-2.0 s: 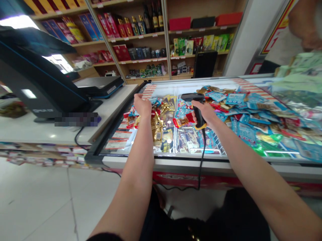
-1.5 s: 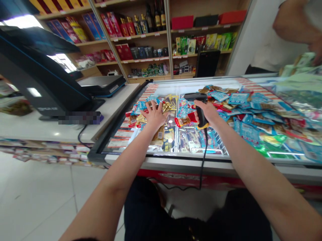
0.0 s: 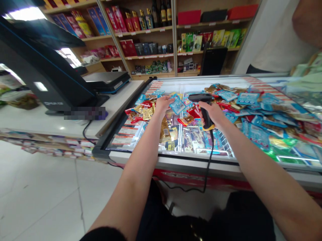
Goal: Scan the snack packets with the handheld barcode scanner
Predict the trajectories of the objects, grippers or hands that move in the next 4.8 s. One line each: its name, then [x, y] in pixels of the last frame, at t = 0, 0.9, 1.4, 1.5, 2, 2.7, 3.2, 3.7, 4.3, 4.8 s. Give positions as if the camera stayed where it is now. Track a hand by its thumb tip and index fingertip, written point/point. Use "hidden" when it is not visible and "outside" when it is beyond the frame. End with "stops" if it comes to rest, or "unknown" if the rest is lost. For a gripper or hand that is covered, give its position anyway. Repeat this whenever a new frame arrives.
black and yellow barcode scanner: [204, 107] [196, 113] [195, 113] [195, 113] [199, 111] [207, 103] [208, 103] [209, 102] [217, 96] [216, 98]
blue snack packet: [177, 104] [168, 105] [168, 106] [167, 106] [165, 108] [154, 110] [147, 114] [138, 119] stops
left hand: [177, 99]/[173, 100] [167, 96]/[165, 97] [169, 96]/[166, 97] [168, 96]/[165, 96] [164, 100]/[162, 99] [161, 123]/[162, 115] [153, 109]/[153, 103] [166, 105]/[168, 102] unknown
right hand: [199, 104]/[202, 110] [189, 112]/[193, 117] [188, 113]/[192, 120] [188, 113]/[192, 120] [192, 108]/[196, 114] [202, 99]/[205, 105] [202, 99]/[206, 105] [205, 97]/[208, 103] [214, 90]/[213, 97] [212, 91]/[210, 97]

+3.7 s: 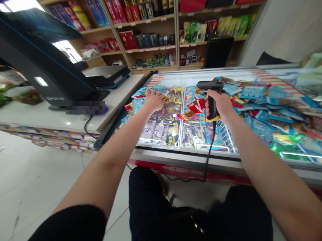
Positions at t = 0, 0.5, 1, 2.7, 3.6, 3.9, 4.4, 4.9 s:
black and yellow barcode scanner: [211, 96] [220, 90] [218, 92] [188, 102] stops
right hand: [206, 91]/[209, 98] [216, 83]/[215, 91] [215, 85]/[212, 91] [182, 100]/[186, 106] [180, 103]/[188, 109] stops

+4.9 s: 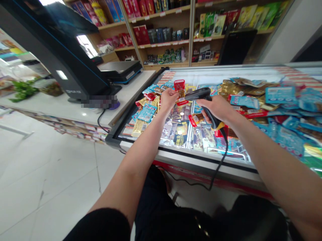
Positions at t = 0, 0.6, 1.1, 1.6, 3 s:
red snack packet: [181, 92] [178, 92] [153, 99] hidden hidden
red snack packet: [197, 119] [197, 119] [197, 119] [197, 119] [179, 99]
left hand: [179, 95]/[176, 94] [174, 93]/[173, 93] [151, 97]/[146, 93] [165, 93]/[160, 88] [184, 100]/[179, 98]
right hand: [195, 102]/[202, 109] [195, 102]/[202, 106] [200, 98]/[205, 105] stops

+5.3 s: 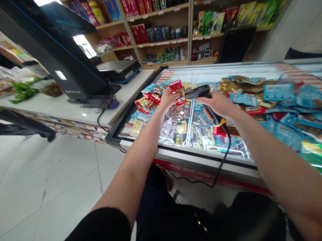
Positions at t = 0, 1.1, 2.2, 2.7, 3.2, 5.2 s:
black and yellow barcode scanner: [205, 100] [238, 71] [227, 70] [225, 73] [223, 79] [214, 89]
blue snack packet: hidden hidden [209, 96] [208, 91] [197, 87] [189, 85]
right hand: [196, 101]/[205, 109] [232, 66]/[232, 72] [220, 67]/[221, 73] [217, 71]/[219, 74] [216, 76]/[218, 82] [204, 90]/[211, 93]

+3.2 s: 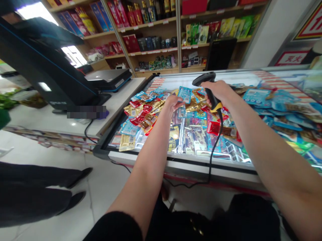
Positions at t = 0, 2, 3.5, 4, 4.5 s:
black and yellow barcode scanner: [208, 88] [201, 97] [204, 96] [203, 97] [198, 98]
blue snack packet: [185, 95] [178, 94] [158, 109] [158, 109] hidden
gold snack packet: hidden [192, 105] [194, 104] [184, 98] [173, 98]
left hand: [183, 101]/[179, 97] [177, 93]/[176, 95] [201, 104]/[189, 102] [180, 102]/[178, 99] [167, 99]/[168, 97]
right hand: [201, 85]/[203, 90] [191, 98]/[198, 101] [197, 96]/[201, 100] [197, 96]/[201, 100] [191, 97]/[196, 102]

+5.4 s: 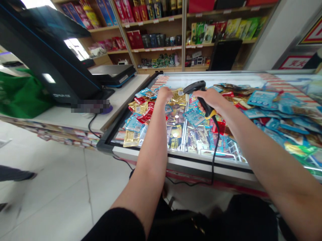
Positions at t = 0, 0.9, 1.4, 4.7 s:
gold snack packet: [178, 97] [174, 96] [166, 104] hidden
left hand: [171, 96]/[172, 94] [167, 93]/[168, 91] [168, 98]/[157, 90] [167, 88]/[166, 85]

